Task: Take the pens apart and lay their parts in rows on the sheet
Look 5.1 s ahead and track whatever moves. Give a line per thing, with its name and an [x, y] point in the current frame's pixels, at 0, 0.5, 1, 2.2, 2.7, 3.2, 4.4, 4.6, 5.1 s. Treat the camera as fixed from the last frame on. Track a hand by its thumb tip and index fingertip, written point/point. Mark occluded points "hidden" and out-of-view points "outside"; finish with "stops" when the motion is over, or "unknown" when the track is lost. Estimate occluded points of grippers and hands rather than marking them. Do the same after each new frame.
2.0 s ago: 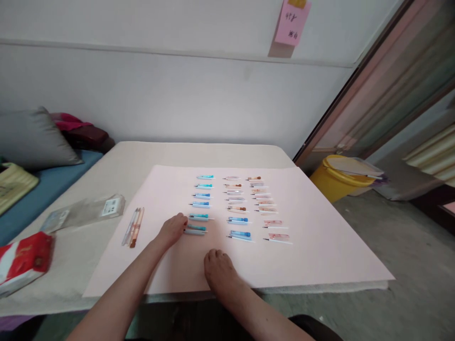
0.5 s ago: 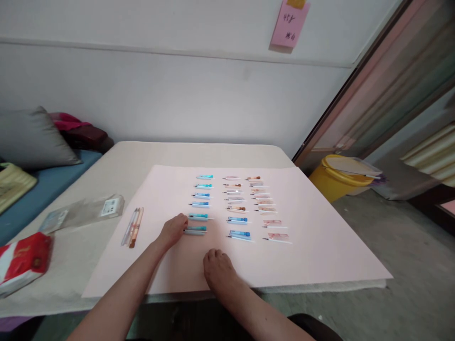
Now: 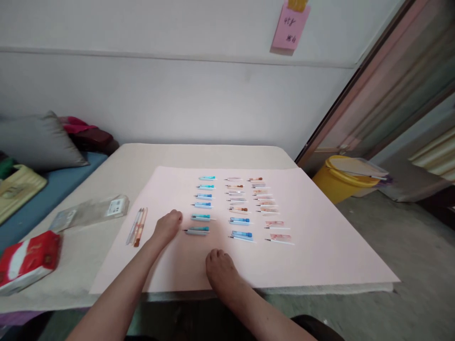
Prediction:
peach pen with brown end: [140, 228] [144, 217] [185, 240] [202, 260] [202, 261] [201, 257] hidden hidden hidden
thin white ink refill: hidden hidden hidden hidden hidden hidden [195, 250] [195, 250] [204, 253]
left hand: [176, 220]/[178, 223] [147, 223]/[143, 229] [182, 231]/[180, 239] [197, 245]/[196, 249] [197, 247]/[197, 247] [198, 248]/[201, 240] [181, 235]/[182, 237] [182, 236]/[183, 237] [178, 235]/[178, 237]
right hand: [213, 264]/[211, 257] [213, 265]/[211, 257] [206, 266]/[202, 265] [205, 261]/[207, 274] [206, 260]/[208, 273] [208, 261]/[209, 274] [209, 262]/[203, 265] [214, 256]/[209, 260] [220, 260]/[220, 259]

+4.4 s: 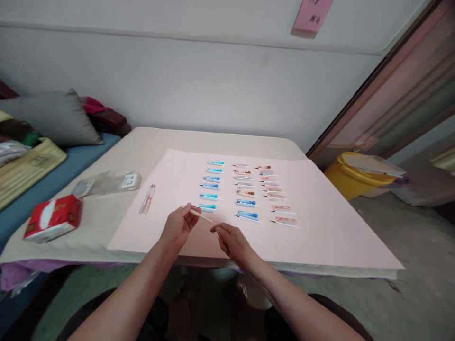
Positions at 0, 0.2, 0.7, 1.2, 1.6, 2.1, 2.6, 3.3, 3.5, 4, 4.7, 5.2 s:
peach pen with brown end: hidden hidden hidden hidden hidden hidden hidden [242, 216] [244, 214] [241, 217] [232, 222] [230, 225]
thin white ink refill: [204, 218] [205, 218] [213, 220] [218, 218] [217, 218] [215, 218] [215, 220] [219, 217] [221, 216] [218, 218] [211, 221] [211, 221]
left hand: [192, 204]/[192, 206] [193, 205]/[193, 206] [189, 204]/[189, 206] [200, 208]/[201, 210] [185, 203]/[184, 204] [188, 204]/[187, 205] [196, 206]/[196, 207] [195, 210]/[194, 209] [193, 209]/[192, 209] [202, 211]/[201, 211] [211, 221]/[208, 221] [213, 222]/[211, 222]
right hand: [218, 227]/[212, 231] [223, 223]/[217, 227] [227, 227]/[228, 226] [231, 224]/[231, 222] [231, 224]/[231, 222] [229, 225]/[229, 223] [228, 226]/[229, 225] [235, 219]/[236, 222] [236, 218]/[239, 221] [233, 220]/[235, 222] [224, 224]/[225, 229] [223, 227]/[224, 231]

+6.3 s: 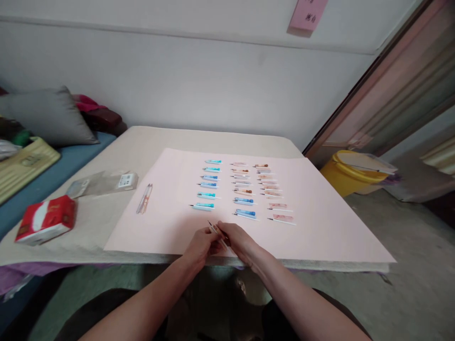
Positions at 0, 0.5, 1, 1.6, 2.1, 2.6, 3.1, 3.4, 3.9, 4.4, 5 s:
peach pen with brown end: [223, 236] [214, 229] [206, 223] [201, 216] [201, 216] [202, 216] [200, 215] [200, 216] [202, 217] stops
thin white ink refill: [218, 235] [210, 227] [198, 221] [198, 217] [198, 219] [200, 220] stops
left hand: [224, 232]/[224, 236] [220, 225]/[219, 232] [204, 217]/[201, 218] [205, 223]/[205, 220] [205, 230]/[202, 223] [205, 230]/[204, 223] [204, 227]/[203, 223] [204, 228]/[203, 223] [200, 225]/[199, 220] [179, 202]/[178, 202] [148, 205]/[140, 209]
right hand: [219, 222]/[215, 232] [217, 222]/[215, 236] [209, 222]/[208, 221] [206, 216]/[206, 217] [209, 217]/[206, 218] [218, 218]/[211, 214] [212, 220]/[205, 213] [211, 222]/[205, 216] [215, 223]/[209, 213] [216, 228]/[210, 220] [219, 227]/[213, 219]

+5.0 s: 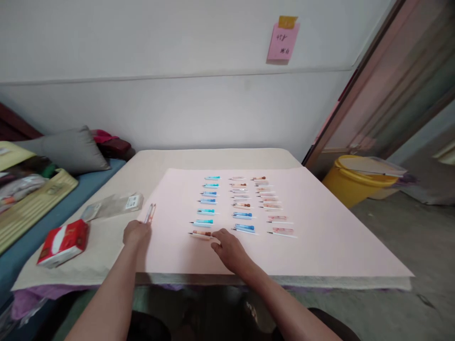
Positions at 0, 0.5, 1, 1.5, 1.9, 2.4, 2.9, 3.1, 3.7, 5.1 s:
pale grey pen: [149, 213] [194, 212] [216, 234] [204, 237] [206, 235] stops
left hand: [152, 224]/[145, 229] [198, 222]/[193, 228] [208, 231]/[208, 232] [202, 228]/[201, 230] [203, 229]/[202, 224] stops
right hand: [216, 243]/[210, 235] [213, 234]/[209, 238] [214, 232]/[213, 238] [206, 240]/[208, 251] [209, 237]/[209, 248] [209, 239]/[209, 250] [211, 239]/[211, 248] stops

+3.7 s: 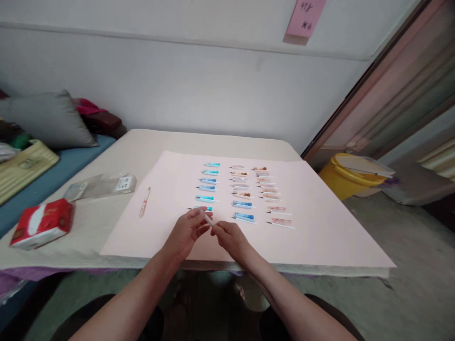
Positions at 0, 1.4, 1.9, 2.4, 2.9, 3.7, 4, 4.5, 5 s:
pale grey pen: [210, 222] [211, 222] [212, 224] [214, 226] [215, 223] [214, 229] [213, 229] [215, 232] [218, 235]
thin white ink refill: hidden hidden hidden [204, 218] [208, 217] [210, 223] [210, 225] [213, 228] [216, 233]
left hand: [204, 213]/[207, 211] [205, 214]/[206, 213] [201, 211]/[203, 209] [187, 207]/[186, 204] [198, 212]/[198, 211] [210, 222]/[209, 220] [208, 219]/[208, 221] [204, 216]/[205, 218] [216, 223]/[216, 227]
right hand: [213, 226]/[213, 236] [214, 226]/[214, 236] [214, 226]/[213, 234] [215, 227]/[207, 224] [217, 224]/[209, 220] [219, 229]/[208, 220] [217, 230]/[208, 222] [223, 220]/[222, 227] [217, 224]/[212, 231]

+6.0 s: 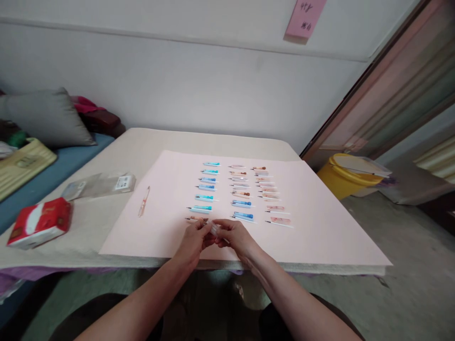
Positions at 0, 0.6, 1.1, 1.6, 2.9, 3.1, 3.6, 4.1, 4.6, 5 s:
pale grey pen: [215, 230] [238, 225] [240, 227] [244, 224] stops
pink patterned pen: [144, 203] [144, 203] [144, 203] [144, 203] [144, 203] [144, 203] [144, 203] [144, 203] [145, 198] [197, 193]
thin white ink refill: [228, 231] [237, 225] [238, 226] stops
left hand: [214, 222]/[214, 226] [224, 242]/[223, 243] [228, 264]/[234, 246] [226, 265]/[230, 246] [220, 259]/[227, 246] [220, 259]/[228, 246] [216, 252]/[222, 241] [130, 191]/[125, 187] [145, 209]/[140, 212] [196, 208]/[190, 212]
right hand: [214, 229]/[208, 223] [246, 231]/[236, 223] [247, 231]/[238, 223] [257, 226]/[246, 217] [254, 222]/[250, 220] [252, 223]/[249, 222] [230, 238]/[229, 239] [231, 245]/[226, 246] [226, 249]/[221, 249] [207, 232]/[202, 235]

